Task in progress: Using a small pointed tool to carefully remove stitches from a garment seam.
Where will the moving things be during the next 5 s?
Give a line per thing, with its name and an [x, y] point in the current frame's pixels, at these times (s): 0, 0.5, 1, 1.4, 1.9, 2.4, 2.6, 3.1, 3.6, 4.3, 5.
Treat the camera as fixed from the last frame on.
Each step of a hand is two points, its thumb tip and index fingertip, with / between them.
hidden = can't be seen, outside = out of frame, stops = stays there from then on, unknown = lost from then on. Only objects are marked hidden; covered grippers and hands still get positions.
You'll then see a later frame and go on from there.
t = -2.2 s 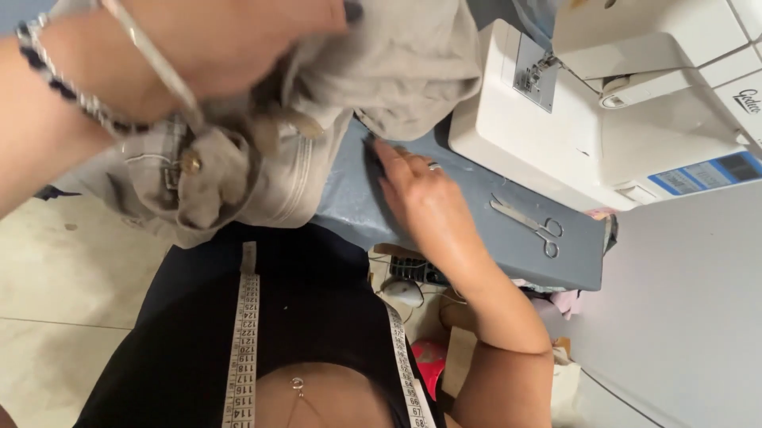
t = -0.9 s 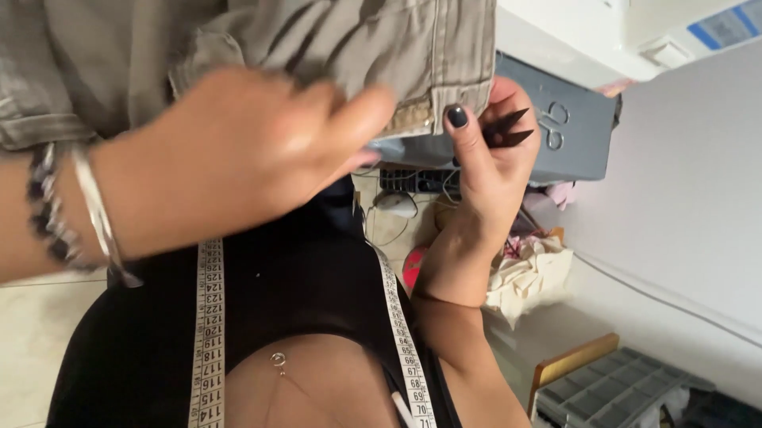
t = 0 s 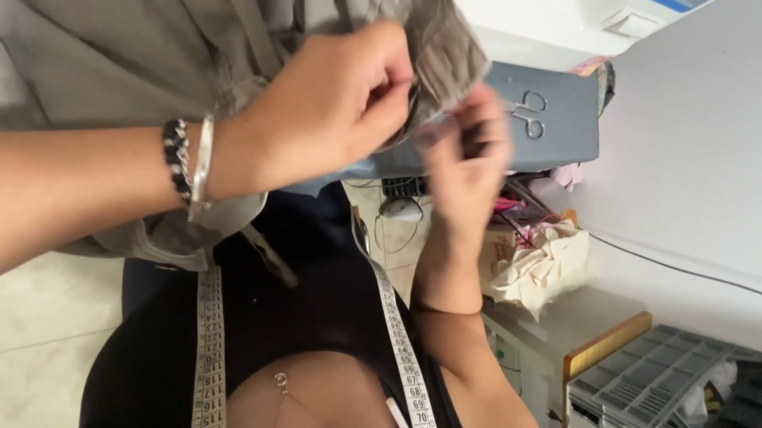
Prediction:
khaki trousers: [214, 101] [101, 142] [104, 27] [133, 52] [139, 68] [152, 90] [150, 97] [156, 91] [161, 83] [165, 82] [155, 72]
dark pointed thread snips: [476, 137] outside [455, 14] [428, 14] [400, 32] [418, 91] [412, 86] [369, 109] [368, 101] [368, 94] [433, 70]
left hand: [401, 92]/[392, 93] outside outside/[323, 22] [347, 20]/[311, 34] [352, 41]/[286, 65] [349, 49]/[292, 64] [349, 55]/[290, 69] [351, 67]/[333, 75] [356, 73]/[338, 71] [355, 76]/[321, 78] [347, 64]/[327, 62]
right hand: [450, 118]/[455, 96] outside outside outside [362, 12]/[347, 1] [404, 92]/[399, 58] [418, 97]/[408, 79] [378, 122]/[354, 134] [372, 115]/[356, 136] [373, 107]/[373, 142] [384, 61]/[400, 50]

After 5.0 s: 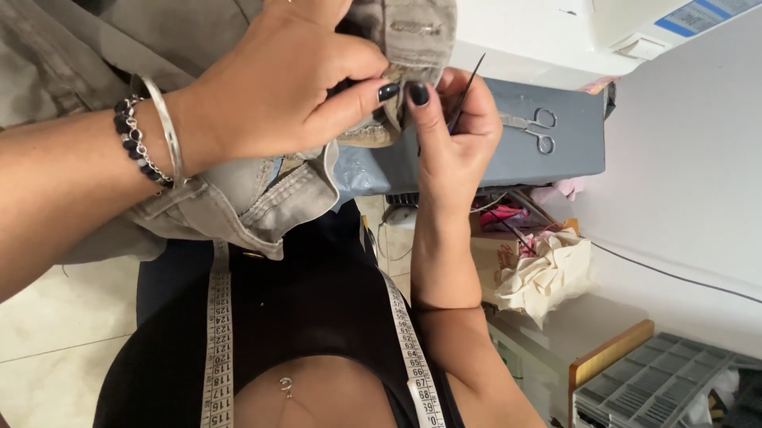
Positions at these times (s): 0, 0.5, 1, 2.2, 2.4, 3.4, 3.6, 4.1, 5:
dark pointed thread snips: [461, 101] [455, 95] [449, 82] [403, 140] [402, 125] [391, 112] [389, 115] [386, 112] [443, 110]
left hand: [379, 95]/[359, 92] [384, 92]/[367, 93] [393, 98]/[365, 116] [386, 104]/[358, 115] [385, 106]/[343, 118] [377, 109]/[360, 115] [376, 110]/[368, 113] [372, 113]/[352, 125] [376, 111]/[365, 106]
right hand: [416, 93]/[429, 82] [416, 86]/[426, 74] [417, 81]/[408, 51] [414, 154]/[396, 145] [411, 141]/[392, 152] [398, 124]/[397, 153] [395, 127]/[391, 154] [392, 122]/[390, 157] [407, 114]/[436, 65]

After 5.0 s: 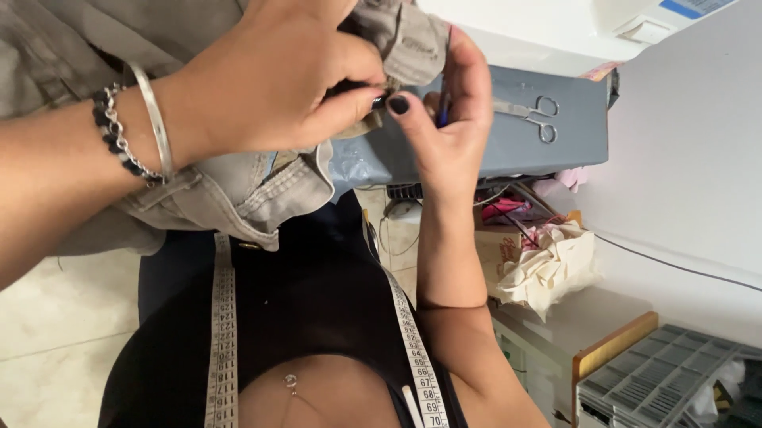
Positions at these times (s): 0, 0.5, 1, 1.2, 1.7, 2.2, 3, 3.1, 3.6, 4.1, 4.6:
khaki trousers: [200, 97] [208, 97] [208, 88] [209, 86] [202, 93] [206, 96] [210, 98] stops
dark pointed thread snips: [444, 95] [453, 85] [433, 47] [429, 49] [407, 113] [404, 106] [401, 95] [401, 95] [396, 97] stops
left hand: [376, 97]/[364, 92] [370, 81]/[340, 100] [372, 80]/[344, 101] [371, 76]/[319, 93] [375, 76]/[331, 97] [369, 75]/[327, 99] [375, 76]/[362, 101] [376, 78]/[361, 103] [371, 77]/[334, 107] [372, 78]/[331, 104] [369, 79]/[339, 107]
right hand: [407, 99]/[437, 49] [417, 73]/[420, 54] [399, 48]/[399, 19] [401, 47]/[408, 32] [423, 128]/[394, 122] [415, 120]/[390, 128] [411, 106]/[402, 145] [413, 109]/[396, 144] [408, 110]/[389, 128] [408, 103]/[396, 136] [405, 103]/[394, 133]

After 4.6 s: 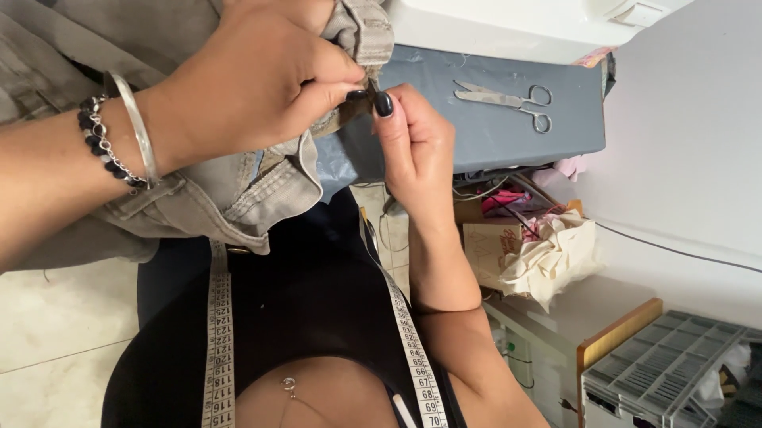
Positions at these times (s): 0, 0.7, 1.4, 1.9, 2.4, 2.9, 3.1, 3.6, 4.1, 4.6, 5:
khaki trousers: [188, 103] [183, 103] [184, 100] [180, 101] [176, 100] [181, 104] [178, 104] [175, 104] [170, 103] [175, 101] [177, 100]
dark pointed thread snips: [374, 92] [434, 85] [433, 67] [437, 71] [446, 113] [389, 97] [385, 98] [381, 95] [386, 88] [376, 88] [437, 113]
left hand: [350, 78]/[320, 109] [349, 80]/[335, 90] [353, 80]/[344, 81] [357, 68]/[333, 89] [361, 71]/[357, 69] [359, 78]/[350, 87] [358, 80]/[350, 86] [349, 77]/[348, 84] [349, 72]/[351, 80] [346, 78]/[339, 93] [350, 71]/[352, 75]
right hand: [386, 102]/[378, 133] [381, 91]/[397, 88] [395, 64]/[389, 56] [401, 62]/[398, 40] [460, 100]/[420, 90] [407, 106]/[369, 124] [402, 104]/[368, 127] [396, 96]/[371, 127] [397, 89]/[376, 123] [389, 89]/[376, 125] [436, 102]/[409, 101]

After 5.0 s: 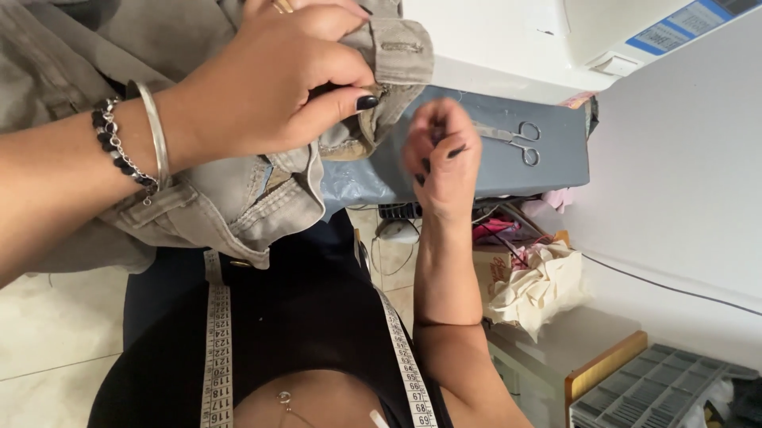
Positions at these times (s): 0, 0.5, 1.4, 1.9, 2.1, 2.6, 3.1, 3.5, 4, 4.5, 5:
khaki trousers: [196, 113] [184, 132] [163, 185] [183, 146] [180, 125] [187, 115] [179, 120] [180, 120] [187, 120] stops
dark pointed thread snips: [436, 137] [454, 107] [435, 80] [484, 41] [432, 12] [425, 139] [387, 132] [386, 128] [384, 129] [378, 121] [382, 126]
left hand: [358, 95]/[359, 98] [368, 120]/[337, 127] [366, 125]/[332, 146] [379, 95]/[344, 113] [387, 78]/[365, 85] [375, 100]/[370, 93] [375, 107]/[364, 106] [376, 111]/[361, 112] [372, 116]/[361, 121] [366, 115]/[347, 121] [357, 110]/[352, 119]
right hand: [436, 126]/[411, 125] [420, 94]/[422, 99] [401, 65]/[395, 72] [423, 46]/[424, 56] [393, 20]/[393, 11] [421, 160]/[414, 125] [396, 144]/[393, 148] [397, 138]/[390, 148] [395, 136]/[386, 149] [389, 126]/[383, 146] [392, 132]/[384, 153]

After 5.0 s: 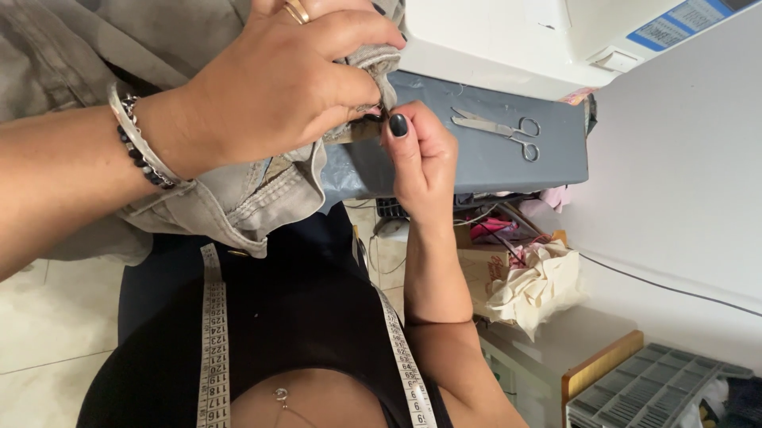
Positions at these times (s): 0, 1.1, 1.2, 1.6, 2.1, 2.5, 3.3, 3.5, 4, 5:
dark pointed thread snips: [386, 115] [456, 79] [451, 81] [443, 99] [441, 92] [388, 134] [386, 126] [385, 126] [378, 120] [378, 117]
left hand: [361, 99]/[355, 108] [365, 104]/[339, 127] [364, 104]/[343, 128] [382, 125]/[342, 132] [368, 118]/[353, 122] [370, 118]/[350, 126] [368, 118]/[339, 123] [369, 114]/[340, 124] [367, 110]/[334, 123] [360, 106]/[331, 125]
right hand: [397, 120]/[388, 144] [411, 79]/[421, 71] [411, 78]/[418, 73] [403, 91]/[406, 91] [428, 98]/[411, 85] [401, 147]/[376, 146] [399, 140]/[373, 146] [399, 137]/[373, 144] [392, 129]/[375, 148] [391, 124]/[371, 153]

